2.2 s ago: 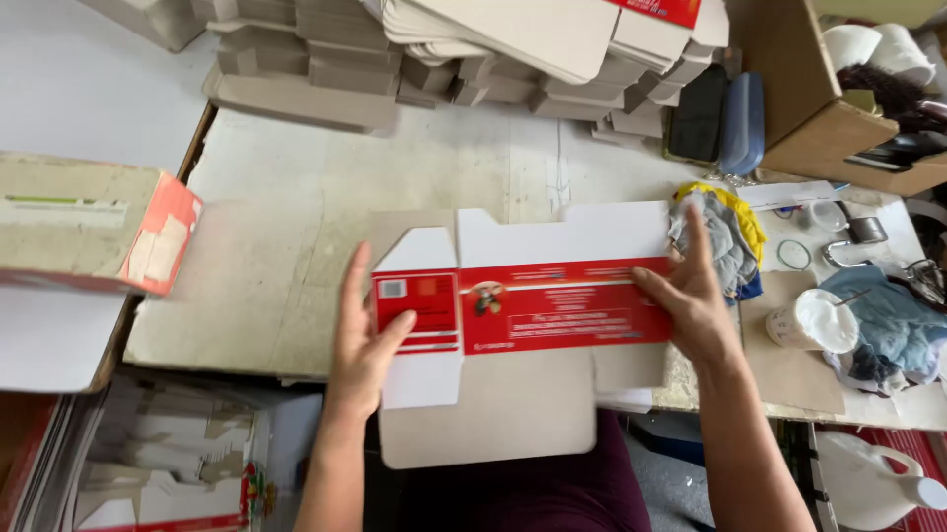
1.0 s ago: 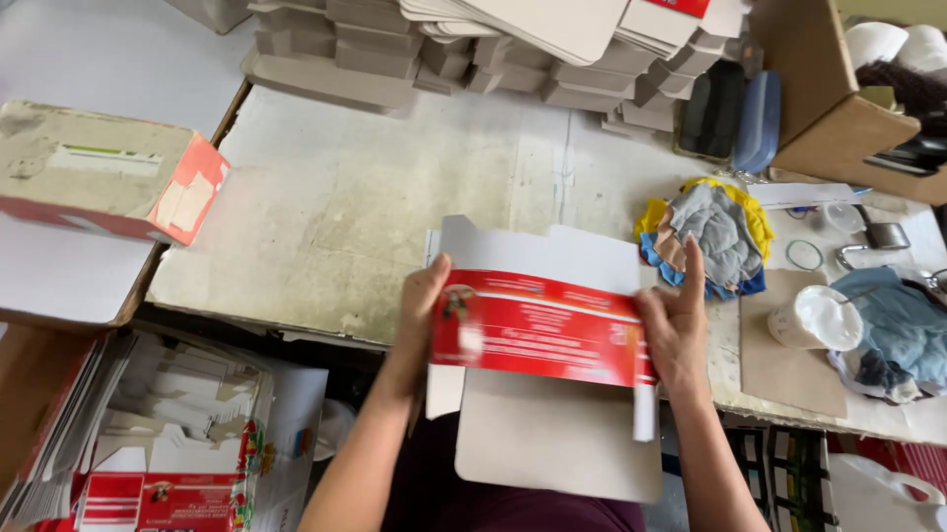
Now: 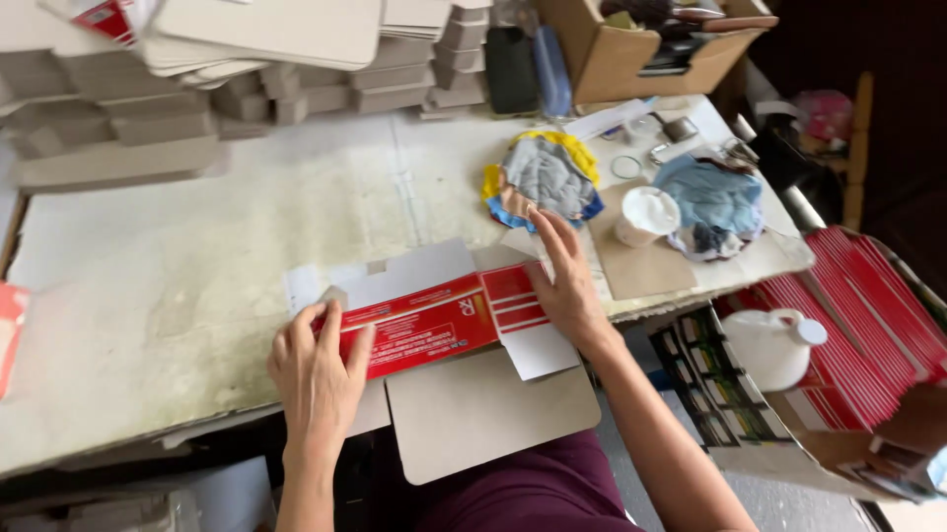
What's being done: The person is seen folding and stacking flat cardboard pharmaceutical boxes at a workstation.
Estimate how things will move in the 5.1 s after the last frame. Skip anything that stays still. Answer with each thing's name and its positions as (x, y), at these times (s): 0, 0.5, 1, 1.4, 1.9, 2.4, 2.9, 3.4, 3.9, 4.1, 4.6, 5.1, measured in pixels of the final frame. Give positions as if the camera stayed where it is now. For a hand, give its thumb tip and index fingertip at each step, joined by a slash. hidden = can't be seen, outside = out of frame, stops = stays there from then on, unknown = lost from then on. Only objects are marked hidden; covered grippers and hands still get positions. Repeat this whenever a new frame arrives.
red and white cardboard medicine box: (451, 343) (454, 354) (448, 359) (443, 364) (438, 364) (398, 344) (402, 363) (425, 368) (413, 381) (393, 336) (408, 319) (405, 326)
red and white cardboard medicine box: (274, 24) (274, 24) (274, 24) (274, 24) (274, 24) (274, 24) (274, 24) (274, 24) (274, 24) (274, 24) (274, 24) outside
left hand: (368, 330)/(333, 296) (387, 360)/(328, 310) (389, 366)/(320, 317) (393, 367)/(318, 331) (388, 366)/(324, 346) (336, 252)/(345, 181) (378, 323)/(367, 329) (414, 339)/(402, 338) (376, 336)/(376, 358) (337, 286)/(333, 286) (414, 296)/(370, 249) (412, 306)/(371, 256)
right hand: (531, 267)/(533, 213) (673, 217)/(656, 194) (550, 251)/(520, 251) (540, 232)/(529, 230) (372, 306)/(321, 312) (474, 265)/(510, 198) (429, 331)/(394, 248) (362, 234)/(319, 196) (480, 256)/(474, 211) (460, 228)/(457, 174) (369, 119)/(345, 43) (329, 30)/outside

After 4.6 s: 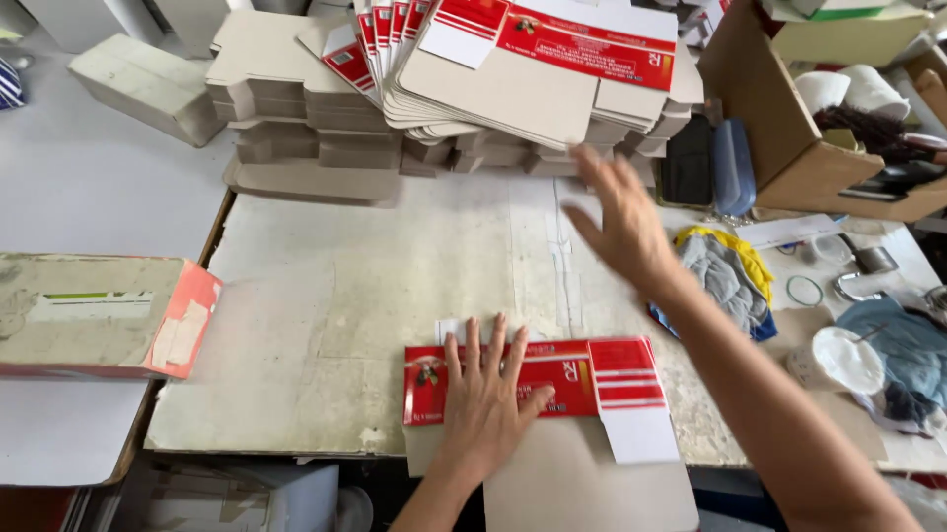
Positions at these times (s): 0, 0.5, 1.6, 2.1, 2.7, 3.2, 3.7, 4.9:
red and white cardboard medicine box: (545, 411) (539, 416) (434, 371) stops
red and white cardboard medicine box: (536, 68) (529, 53) (681, 414) (602, 432) (547, 419) (557, 430) (562, 437) (557, 446)
left hand: (552, 386)/(518, 324) (549, 395)/(518, 332) (475, 353)/(456, 303) (438, 346)/(469, 336) (457, 356)/(429, 317) (499, 402)/(460, 337) (515, 439)/(457, 359) (524, 440)/(459, 392)
right hand: (563, 208)/(576, 145) (549, 120)/(528, 39) (841, 354)/(843, 319) (713, 343)/(749, 281) (604, 371)/(655, 300) (602, 387)/(637, 317) (695, 357)/(691, 326) (551, 384)/(491, 365)

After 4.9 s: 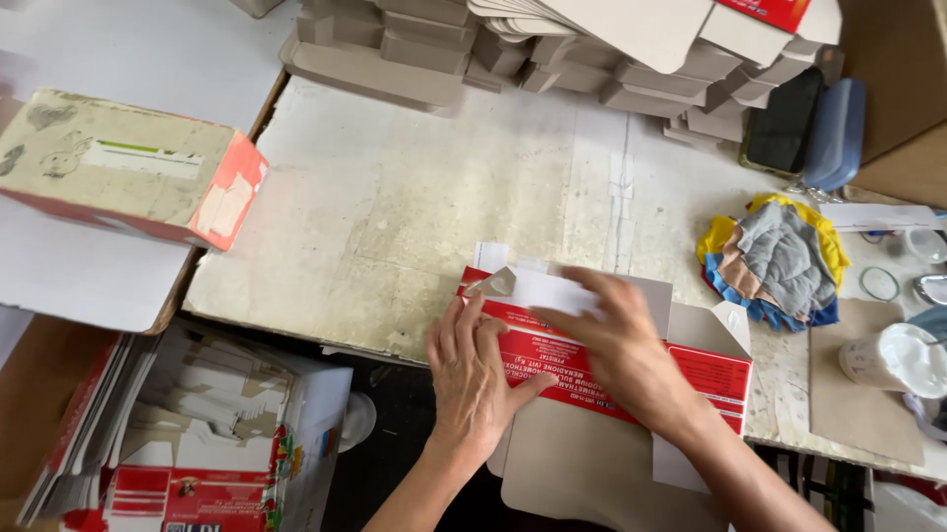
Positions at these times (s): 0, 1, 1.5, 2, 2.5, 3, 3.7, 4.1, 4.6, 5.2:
red and white cardboard medicine box: (592, 393) (619, 414) (657, 421) (576, 383) (587, 389) (599, 394) (454, 353) (454, 353) (454, 353) hidden
red and white cardboard medicine box: (636, 24) (636, 24) (636, 24) (636, 24) (636, 24) outside (609, 364) (715, 387) (762, 451) (590, 406)
left hand: (556, 383)/(497, 324) (630, 372)/(602, 364) (666, 374)/(634, 360) (557, 312)/(530, 299) (599, 340)/(568, 291) (602, 354)/(579, 301) (585, 338)/(570, 287) (524, 303)/(515, 253) (526, 301)/(541, 284) (432, 279)/(494, 300)
right hand: (598, 331)/(538, 300) (638, 348)/(656, 219) (650, 347)/(606, 238) (687, 316)/(721, 266) (667, 185)/(729, 96) (631, 67)/outside (734, 428)/(750, 318) (903, 342)/outside outside (683, 326)/(758, 267)

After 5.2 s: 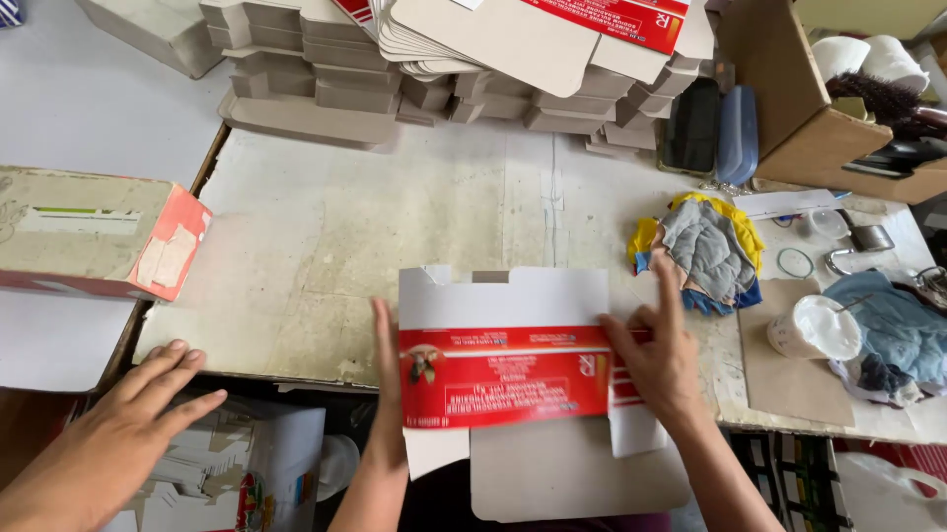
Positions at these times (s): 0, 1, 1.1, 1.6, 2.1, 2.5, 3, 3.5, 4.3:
red and white cardboard medicine box: (525, 396) (547, 387) (550, 389) (583, 384) (575, 382) (574, 386) (557, 392) (546, 387) (571, 408)
left hand: (380, 298)/(442, 313) (510, 382)/(443, 305) (513, 377)/(441, 303) (519, 378)/(463, 303) (512, 378)/(460, 303) (514, 383)/(458, 307) (515, 381)/(455, 337) (522, 391)/(459, 337) (571, 377)/(545, 369)
right hand: (616, 317)/(673, 257) (619, 337)/(683, 263) (625, 337)/(689, 262) (704, 325)/(725, 275) (831, 323)/(817, 295) (729, 314)/(697, 299) (565, 325)/(537, 291) (626, 327)/(618, 303) (604, 393)/(601, 290)

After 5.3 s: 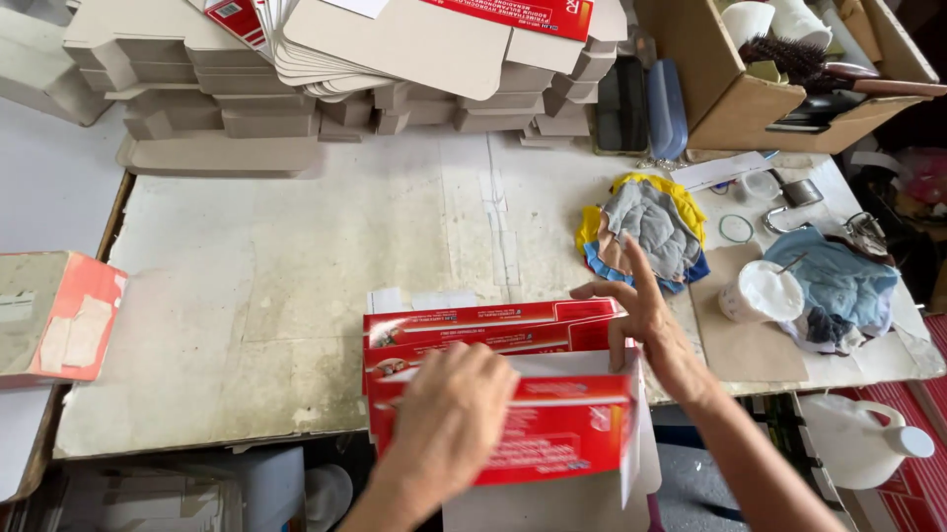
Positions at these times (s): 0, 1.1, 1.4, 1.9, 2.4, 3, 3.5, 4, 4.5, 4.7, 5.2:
red and white cardboard medicine box: (525, 432) (500, 383) (504, 404) (477, 428) (469, 449) (468, 460) (345, 446) stops
red and white cardboard medicine box: (436, 33) (436, 33) (436, 33) (436, 33) outside (421, 198) (497, 397) (634, 417) (514, 445) (488, 430) (489, 418)
left hand: (507, 375)/(495, 386) (519, 416)/(500, 361) (519, 417)/(494, 351) (523, 398)/(478, 317) (524, 396)/(474, 316) (511, 401)/(465, 327) (445, 431)/(436, 400) (457, 351)/(431, 295) (400, 373)/(419, 323) (340, 354)/(385, 339) (381, 350)/(314, 294)
right hand: (645, 330)/(611, 248) (602, 377)/(606, 316) (593, 362)/(563, 330) (565, 208)/(604, 108) (457, 109)/outside (567, 262)/(490, 225) (634, 312)/(691, 230) (786, 305)/(860, 222) (590, 366)/(617, 276) (562, 354)/(622, 270) (551, 355)/(587, 273)

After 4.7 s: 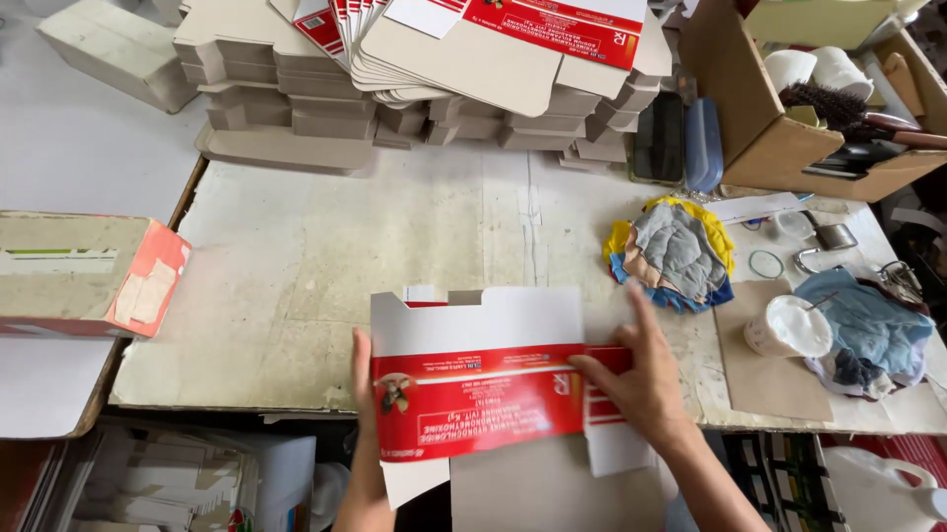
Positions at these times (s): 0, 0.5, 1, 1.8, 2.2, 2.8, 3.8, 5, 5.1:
red and white cardboard medicine box: (511, 417) (502, 403) (514, 396) (565, 390) (566, 389) (561, 397) (524, 407) (605, 417) (608, 412)
left hand: (378, 333)/(418, 327) (416, 333)/(362, 274) (500, 390)/(420, 322) (502, 389)/(441, 323) (502, 387)/(444, 320) (504, 394)/(446, 325) (509, 403)/(456, 354) (598, 389)/(575, 382) (595, 383)/(575, 371)
right hand: (587, 357)/(652, 284) (575, 359)/(618, 283) (612, 343)/(669, 274) (743, 336)/(758, 292) (843, 329)/(811, 299) (703, 323)/(673, 302) (632, 349)/(669, 292) (545, 339)/(494, 252) (566, 348)/(530, 250)

